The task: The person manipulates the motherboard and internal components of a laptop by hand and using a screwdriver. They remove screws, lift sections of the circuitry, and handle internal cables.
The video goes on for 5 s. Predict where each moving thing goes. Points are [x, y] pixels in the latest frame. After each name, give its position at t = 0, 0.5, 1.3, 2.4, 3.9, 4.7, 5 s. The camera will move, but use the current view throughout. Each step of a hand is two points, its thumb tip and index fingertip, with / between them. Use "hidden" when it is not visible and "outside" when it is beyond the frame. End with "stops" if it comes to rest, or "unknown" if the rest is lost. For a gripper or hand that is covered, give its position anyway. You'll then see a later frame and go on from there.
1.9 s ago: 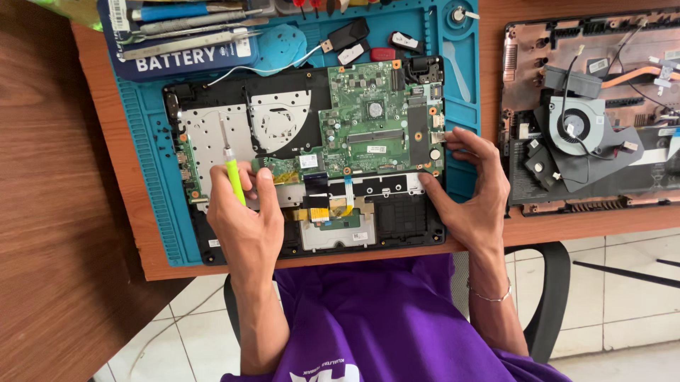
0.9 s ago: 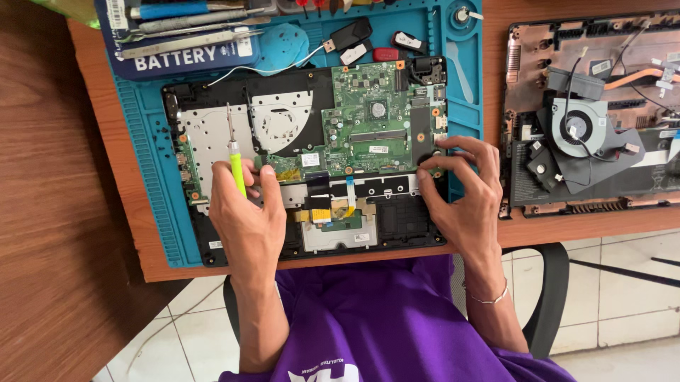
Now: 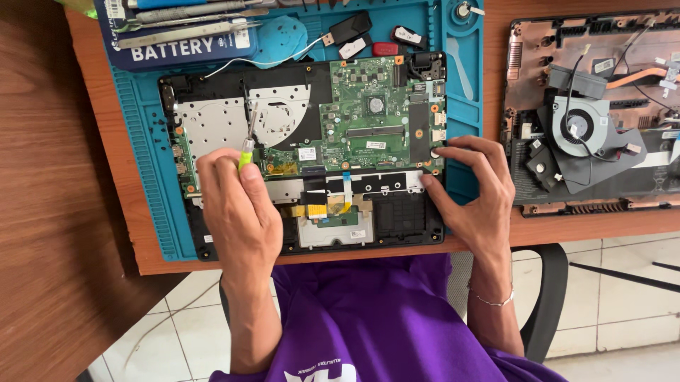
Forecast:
lime green screwdriver: [246, 155] [381, 166] hidden hidden [299, 137] [281, 152] [253, 154]
left hand: [247, 161]/[247, 169] [368, 176]/[363, 169] [425, 182]/[421, 174] [441, 180]/[442, 183] [293, 144]/[284, 154] [271, 162]/[277, 166] [240, 162]/[263, 157]
right hand: [425, 176]/[441, 151] [427, 176]/[444, 148] [434, 177]/[447, 145] [430, 175]/[448, 144] [433, 171]/[459, 140] [450, 163]/[464, 135] [466, 161]/[480, 127]

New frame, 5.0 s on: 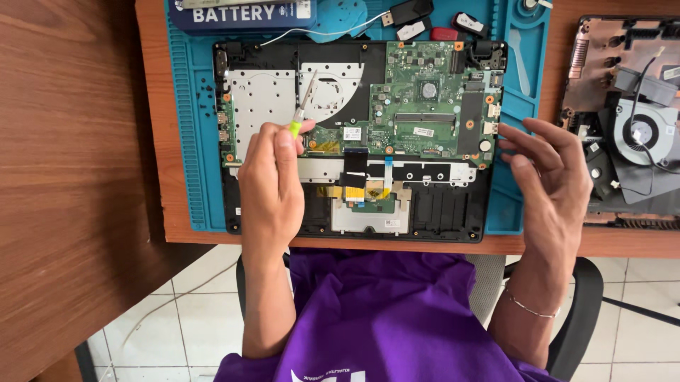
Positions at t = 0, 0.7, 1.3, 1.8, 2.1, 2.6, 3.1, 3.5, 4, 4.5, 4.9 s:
lime green screwdriver: [295, 126] [278, 134] [250, 137] [241, 140] [256, 139] [261, 137] [255, 128] [300, 116] [359, 103] [412, 72] [421, 69]
small black cable with connector: [484, 64] [484, 64] [484, 64] [484, 64] [484, 64] [484, 64] [484, 64] [484, 64] [484, 64] [474, 51] [474, 53]
left hand: [283, 131]/[304, 132] [266, 142]/[289, 132] [238, 146]/[273, 161] [229, 151]/[267, 162] [242, 149]/[275, 164] [249, 146]/[277, 160] [243, 135]/[274, 151] [314, 117]/[307, 121] [375, 106]/[365, 101] [419, 86]/[417, 57] [421, 79]/[426, 47]
right hand: [513, 157]/[531, 123] [523, 159]/[534, 131] [522, 159]/[533, 128] [516, 159]/[534, 126] [486, 174]/[533, 129] [487, 171]/[527, 134] [472, 127]/[498, 64] [513, 99]/[511, 75] [501, 97]/[501, 70] [469, 58]/[475, 47] [473, 57]/[484, 49]

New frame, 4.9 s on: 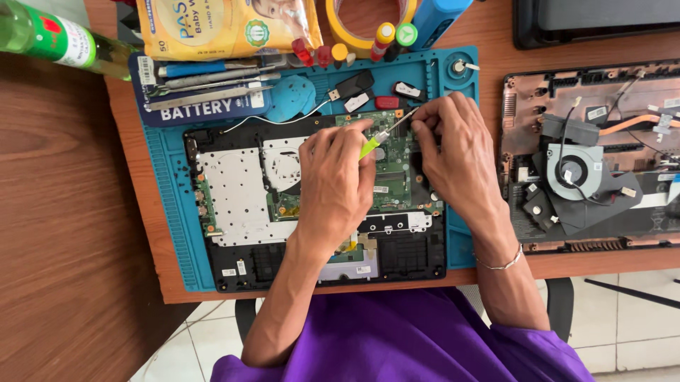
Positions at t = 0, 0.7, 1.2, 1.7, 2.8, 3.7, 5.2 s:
lime green screwdriver: [371, 145] [357, 142] stops
right hand: [418, 125]/[425, 119] [433, 114]/[434, 110] [418, 131]/[426, 127] [418, 124]/[426, 123] [420, 128]/[414, 112] [418, 125]/[408, 117] [404, 143]/[409, 120]

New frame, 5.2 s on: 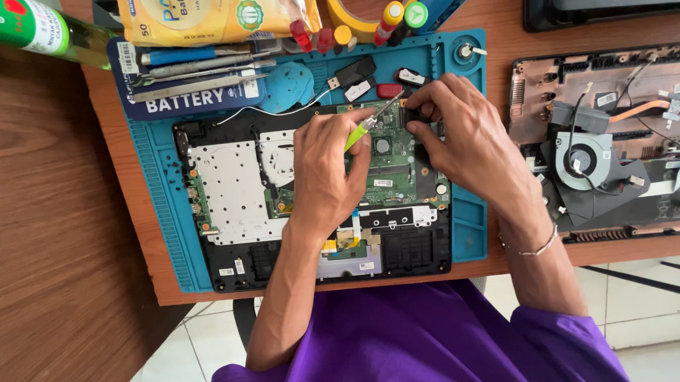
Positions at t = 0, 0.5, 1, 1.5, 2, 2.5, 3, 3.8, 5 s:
left hand: [367, 137]/[371, 120] [366, 138]/[370, 121] [365, 136]/[371, 117] [366, 136]/[372, 116] [368, 135]/[374, 113] [369, 137]/[369, 134] [369, 137]/[368, 136] [372, 141]/[372, 130] [368, 147]/[359, 150]
right hand: [409, 128]/[415, 103] [411, 131]/[416, 103] [437, 127]/[421, 111] [419, 121]/[427, 112] [428, 123]/[427, 115] [421, 114]/[432, 107] [434, 117]/[433, 108] [425, 116]/[432, 111] [450, 105]/[447, 56]

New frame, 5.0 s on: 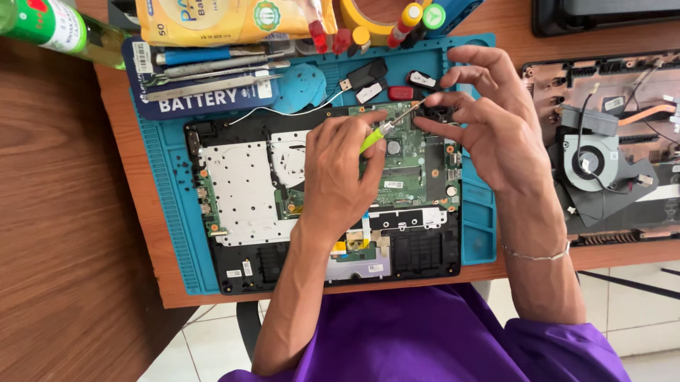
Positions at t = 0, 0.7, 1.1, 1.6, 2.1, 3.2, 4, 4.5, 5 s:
lime green screwdriver: [375, 136] [373, 137] [373, 137] [373, 137] [373, 137] [377, 139] [385, 180] stops
left hand: [380, 144]/[372, 146] [379, 144]/[370, 149] [380, 143]/[374, 145] [380, 144]/[373, 146] [379, 145]/[370, 150] [395, 148]/[379, 144] [398, 142]/[408, 131] [407, 121]/[421, 105] [407, 123]/[422, 111]
right hand: [462, 103]/[460, 56] [458, 103]/[451, 56] [462, 100]/[451, 55] [465, 96]/[453, 54] [485, 91]/[459, 54] [483, 102]/[469, 65] [463, 120]/[464, 102] [461, 122]/[462, 97] [459, 124]/[460, 97]

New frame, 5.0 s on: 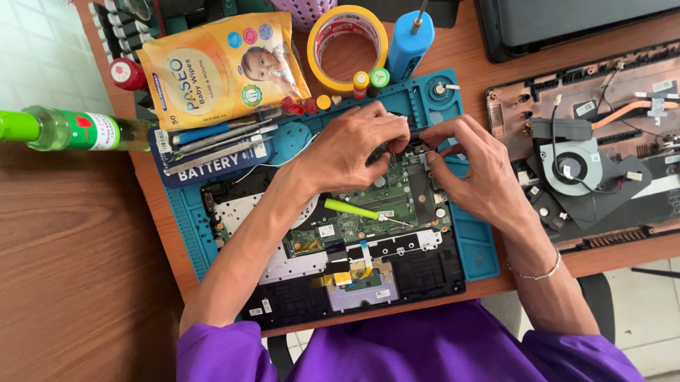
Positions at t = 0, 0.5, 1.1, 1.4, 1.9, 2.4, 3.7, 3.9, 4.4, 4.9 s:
left hand: [385, 160]/[394, 149] [385, 156]/[401, 151] [375, 159]/[402, 148] [375, 161]/[401, 148] [377, 169]/[394, 155] [368, 188]/[387, 157] [374, 217]/[369, 210] stops
right hand: [429, 156]/[425, 134] [430, 154]/[424, 130] [429, 153]/[427, 132] [430, 152]/[426, 131] [420, 154]/[416, 136] [419, 151]/[421, 143] [426, 146]/[431, 139] [430, 141]/[433, 134] [429, 136]/[428, 128] [421, 118]/[430, 110]

